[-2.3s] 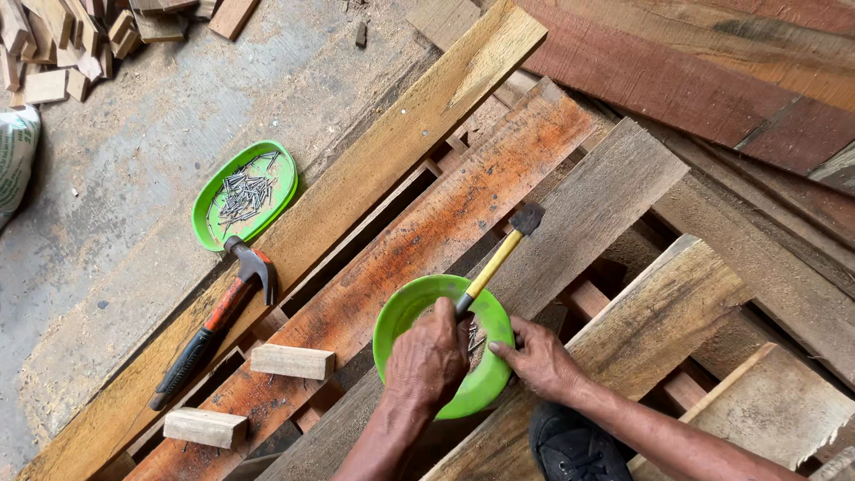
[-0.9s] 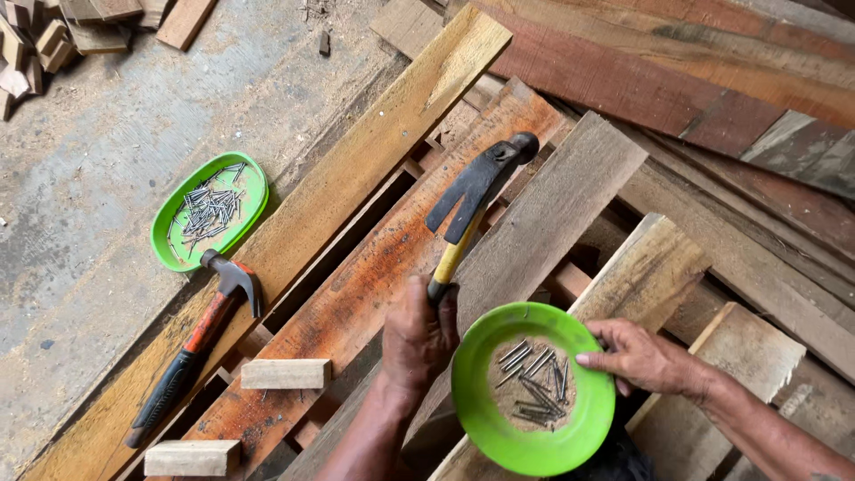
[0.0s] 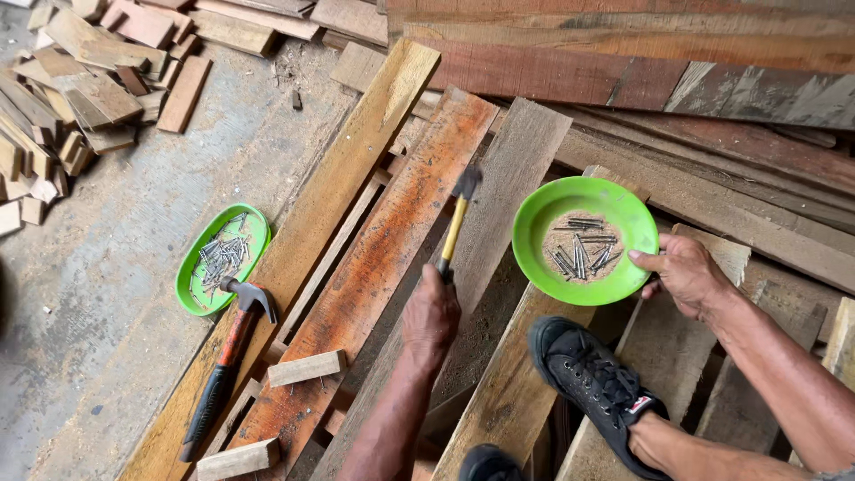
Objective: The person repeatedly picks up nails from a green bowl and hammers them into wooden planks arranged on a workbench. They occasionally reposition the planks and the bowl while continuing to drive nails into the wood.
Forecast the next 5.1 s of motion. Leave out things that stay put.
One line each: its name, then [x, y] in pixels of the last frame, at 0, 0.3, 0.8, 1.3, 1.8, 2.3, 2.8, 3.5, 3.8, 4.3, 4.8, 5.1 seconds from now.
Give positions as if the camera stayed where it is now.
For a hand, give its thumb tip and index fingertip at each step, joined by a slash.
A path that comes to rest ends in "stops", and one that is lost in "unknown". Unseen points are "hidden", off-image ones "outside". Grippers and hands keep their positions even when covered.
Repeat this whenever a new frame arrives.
round green bowl of nails: [585, 240] [636, 227] [625, 256] [698, 286] [713, 278] stops
yellow-handled claw hammer: [456, 227] [443, 198] [450, 243] [446, 245] [452, 245] [557, 298] [558, 310] [556, 311] [558, 307] [550, 316] [518, 331] [523, 331]
small bunch of nails: hidden hidden hidden hidden hidden [709, 257] [701, 271] [704, 265] [682, 269] [617, 245] [584, 240] [590, 234]
left hand: [448, 272]/[438, 277] [452, 261]/[440, 265] [449, 286]/[447, 299] [455, 292]/[440, 307] [458, 293]/[444, 306] [535, 344]/[529, 359] [541, 360]/[531, 362] [543, 362]/[527, 364] [544, 358]/[529, 361] [543, 362]/[529, 374] [524, 382]/[510, 398] [528, 382]/[515, 397]
right hand: [628, 261]/[626, 253] [675, 265]/[673, 255] [676, 269]/[679, 266] [767, 299]/[766, 296] [708, 264]/[701, 256] [712, 266]/[703, 261] [697, 275]/[696, 271] [712, 282]/[700, 259] [690, 277]/[665, 269] [608, 249]/[599, 249] [581, 240]/[570, 236] [585, 234]/[572, 240]

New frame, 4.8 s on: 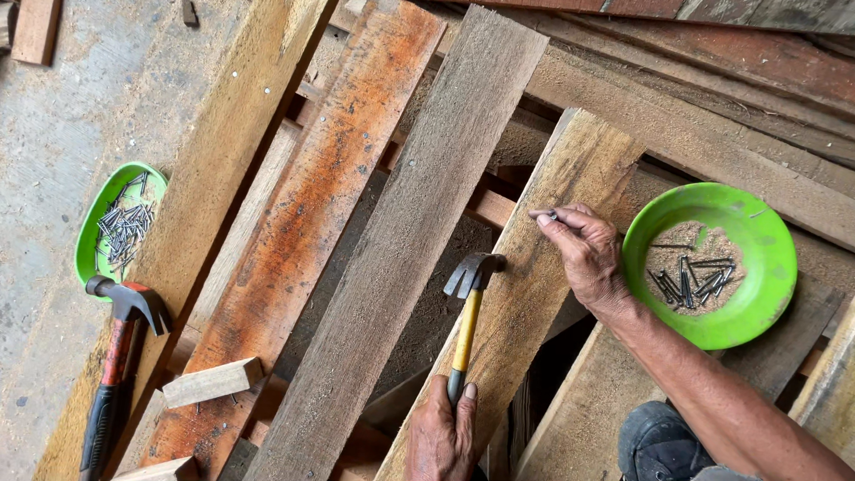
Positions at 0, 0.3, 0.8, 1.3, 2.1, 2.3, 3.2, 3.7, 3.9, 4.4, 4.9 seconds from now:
yellow-handled claw hammer: [468, 325] [473, 324] [480, 279] [537, 269] [507, 255] [527, 343] [480, 362] [512, 281] [532, 253] [525, 273] [487, 278]
small bunch of nails: [548, 216] [557, 208] [539, 217] [539, 255] [540, 307] [542, 306] [548, 299] [570, 286] [580, 286] [582, 256] [586, 238]
left hand: [471, 388]/[455, 405] [475, 389]/[460, 405] [479, 353]/[459, 365] [509, 348]/[485, 353] [482, 327]/[460, 339] [507, 378]/[486, 360] [448, 351]/[463, 364] [488, 340]/[468, 342] [507, 332]/[482, 338] [504, 341]/[485, 344] [483, 338]/[463, 354]
right hand: [544, 217]/[530, 210] [550, 208]/[534, 215] [535, 217]/[531, 209] [551, 233]/[528, 217] [539, 309]/[529, 319] [551, 311]/[548, 325] [555, 300]/[536, 297] [565, 288]/[557, 281] [579, 281]/[569, 269] [583, 267]/[575, 254] [583, 243]/[577, 229]

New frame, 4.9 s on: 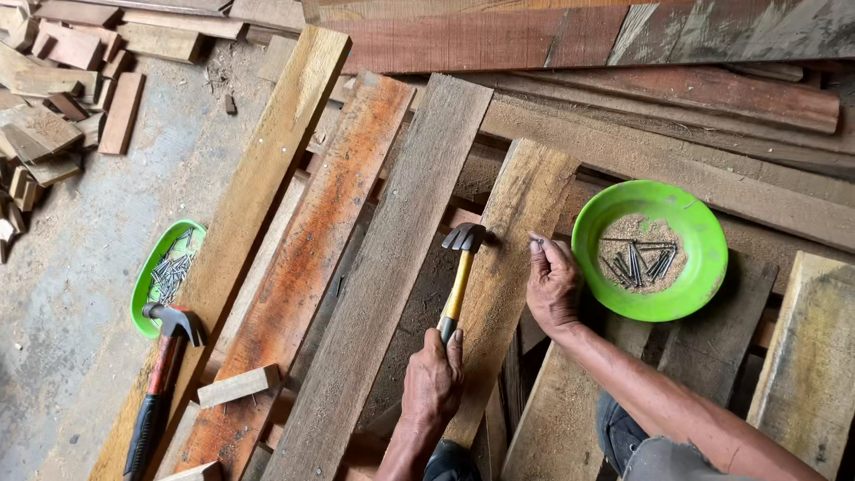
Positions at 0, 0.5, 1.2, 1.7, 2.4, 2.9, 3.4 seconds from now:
yellow-handled claw hammer: [460, 281] [508, 287] [529, 308] [512, 302] [486, 264] [499, 287] [493, 275]
small bunch of nails: [537, 239] hidden hidden hidden [520, 305] [523, 306] [527, 311]
left hand: [459, 332]/[445, 350] [482, 341]/[462, 351] [490, 356]/[474, 358] [472, 340]/[463, 343] [476, 334]/[463, 332] [468, 335]/[457, 336] [468, 322]/[453, 334]
right hand: [534, 243]/[529, 232] [526, 257]/[522, 237] [534, 318]/[532, 300] [521, 325]/[510, 305] [524, 316]/[514, 304] stops

